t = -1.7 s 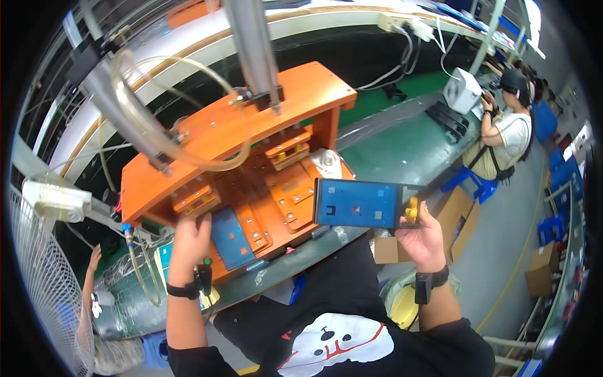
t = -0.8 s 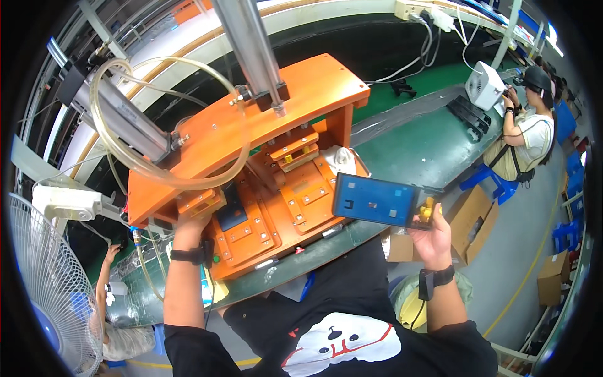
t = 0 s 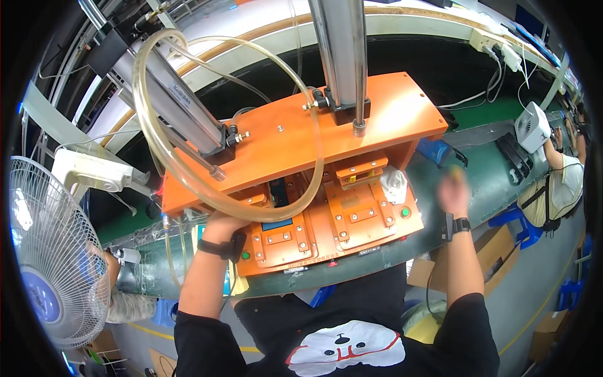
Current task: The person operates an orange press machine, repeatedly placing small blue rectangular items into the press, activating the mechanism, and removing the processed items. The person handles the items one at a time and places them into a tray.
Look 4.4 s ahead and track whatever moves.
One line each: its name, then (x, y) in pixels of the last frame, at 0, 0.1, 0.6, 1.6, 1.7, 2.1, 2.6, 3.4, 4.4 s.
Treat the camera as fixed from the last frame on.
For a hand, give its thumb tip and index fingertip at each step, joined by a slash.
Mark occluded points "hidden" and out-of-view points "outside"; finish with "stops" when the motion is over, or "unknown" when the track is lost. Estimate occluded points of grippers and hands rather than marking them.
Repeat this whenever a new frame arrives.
black plastic housing: hidden hidden hidden (470, 195) (452, 235) (285, 250) (270, 226) (276, 229) (276, 229)
blue rectangular film: (277, 203) (277, 203) (281, 215) (281, 215) (281, 215) (281, 215) hidden hidden hidden
left hand: (268, 210)/(258, 188) (269, 207)/(260, 187) (272, 255)/(265, 226) (277, 260)/(262, 238) (276, 259)/(262, 239) (263, 249)/(255, 231) (265, 246)/(254, 230) (266, 270)/(253, 254) (242, 292)/(233, 287)
right hand: (463, 172)/(456, 171) (459, 165)/(452, 164) (395, 134)/(396, 137) (500, 205)/(496, 196) (488, 259)/(488, 244) (324, 302)/(316, 297) (290, 257)/(275, 237) (289, 316)/(281, 303) (262, 303)/(256, 284)

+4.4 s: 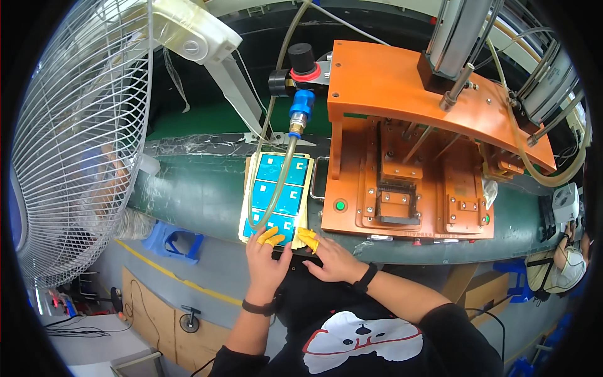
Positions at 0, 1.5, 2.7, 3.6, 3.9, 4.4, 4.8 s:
black plastic housing: (397, 191) (441, 215) hidden hidden hidden hidden hidden
blue rectangular film: (269, 227) (381, 234) (385, 173) (387, 156) (387, 161) (392, 173) (397, 172)
left hand: (288, 246)/(281, 238) (364, 212)/(364, 203) (375, 137)/(376, 113) (372, 137)/(371, 117) (375, 144)/(375, 124) (381, 173)/(376, 154) (303, 250)/(304, 240)
right hand: (306, 265)/(306, 241) (487, 241)/(485, 231) (484, 165)/(482, 161) (483, 166)/(478, 167) (482, 166)/(478, 168) (485, 166)/(480, 167) (487, 170)/(483, 167)

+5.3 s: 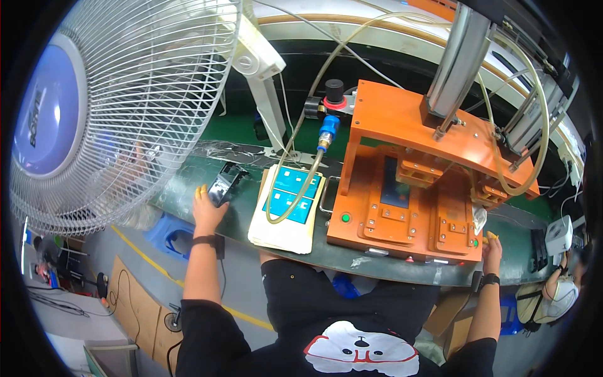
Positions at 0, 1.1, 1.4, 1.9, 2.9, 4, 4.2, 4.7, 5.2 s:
black plastic housing: hidden hidden hidden (515, 256) (391, 200) (394, 207) stops
glossy black plastic housing: (225, 185) (245, 190) (252, 191) stops
blue rectangular film: (287, 206) (287, 206) (287, 206) (287, 206) (287, 206) (287, 206) (287, 206) (285, 206) (271, 198)
left hand: (225, 204)/(203, 186) (337, 226)/(340, 215) (339, 208)/(340, 197) (346, 212)/(348, 199) (365, 218)/(357, 199) (346, 246)/(345, 226) (331, 239)/(329, 220) (303, 230)/(296, 213) (265, 184)/(260, 181)
right hand: (491, 235)/(488, 232) (473, 193)/(478, 189) (479, 188)/(481, 183) (533, 277)/(529, 271) (386, 236)/(396, 214) (331, 292)/(337, 286) (319, 284)/(325, 279) (308, 270)/(310, 264) (305, 274)/(305, 261)

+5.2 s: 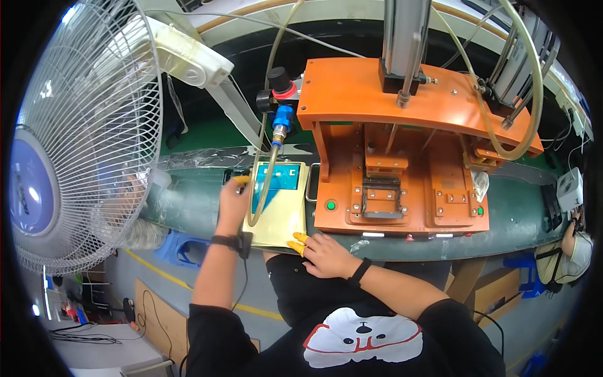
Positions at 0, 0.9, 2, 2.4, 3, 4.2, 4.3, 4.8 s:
black plastic housing: (381, 187) (379, 180) (503, 171) hidden hidden hidden hidden hidden
blue rectangular film: (261, 196) (322, 271) (372, 164) (369, 170) (386, 170) stops
left hand: (252, 183)/(247, 180) (294, 278)/(299, 269) (358, 140)/(355, 122) (358, 146)/(354, 129) (312, 232)/(318, 209) (284, 264)/(282, 261) (302, 259)/(302, 253) (305, 197)/(310, 175)
right hand: (307, 265)/(305, 253) (388, 219)/(392, 212) (508, 189)/(503, 185) (478, 160)/(474, 162) (481, 189)/(478, 186) (476, 198)/(473, 195) (476, 196)/(471, 196) (485, 181)/(485, 180)

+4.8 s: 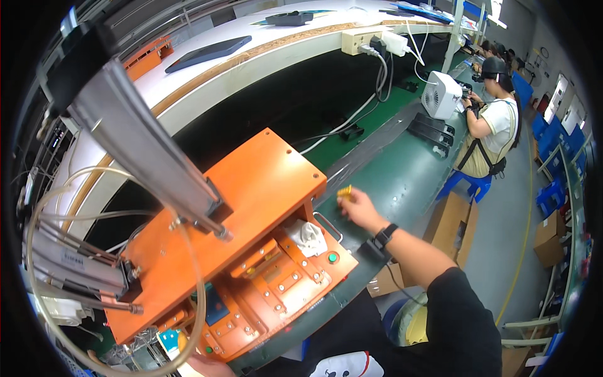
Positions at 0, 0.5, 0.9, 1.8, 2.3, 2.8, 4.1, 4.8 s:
black plastic housing: (349, 132) (332, 139) (375, 225) (200, 329) (211, 325) stops
blue rectangular film: (170, 338) (170, 338) (170, 338) (170, 338) (170, 338) (170, 338) (168, 355) outside
pale yellow backing sheet: (184, 359) (184, 359) (184, 359) (184, 359) (184, 359) (184, 359) (180, 373) outside
left hand: (188, 355)/(182, 333) (197, 355)/(190, 336) (206, 352)/(199, 334) (221, 361)/(209, 355) (235, 355)/(216, 344) (226, 363)/(202, 354) outside outside
right hand: (338, 197)/(339, 194) (341, 144)/(342, 142) (420, 210)/(409, 207) (237, 347)/(222, 324) (253, 374)/(228, 359) outside outside outside

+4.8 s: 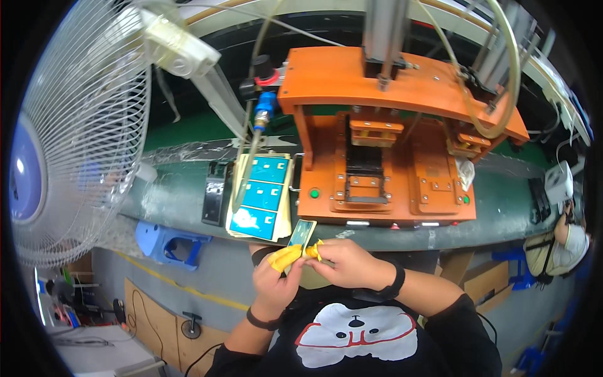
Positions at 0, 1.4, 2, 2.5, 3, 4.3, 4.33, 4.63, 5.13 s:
black plastic housing: (365, 172) (366, 169) (499, 221) (493, 212) (487, 194) hidden hidden hidden hidden
blue rectangular film: (301, 236) (342, 257) (355, 177) (349, 155) (356, 161) (364, 161) stops
left hand: (302, 260)/(296, 250) (314, 254)/(318, 241) (340, 143)/(341, 132) (333, 139)/(334, 120) (349, 156)/(345, 142) (345, 203)/(330, 178) (345, 203)/(330, 178) (343, 202)/(331, 179) (346, 200)/(337, 177)
right hand: (310, 264)/(319, 262) (361, 213)/(369, 204) (522, 251)/(519, 248) (502, 248)/(499, 245) (495, 227)/(492, 224) (470, 135)/(470, 133) (472, 135)/(472, 133) (508, 159)/(504, 155) (489, 276)/(493, 258)

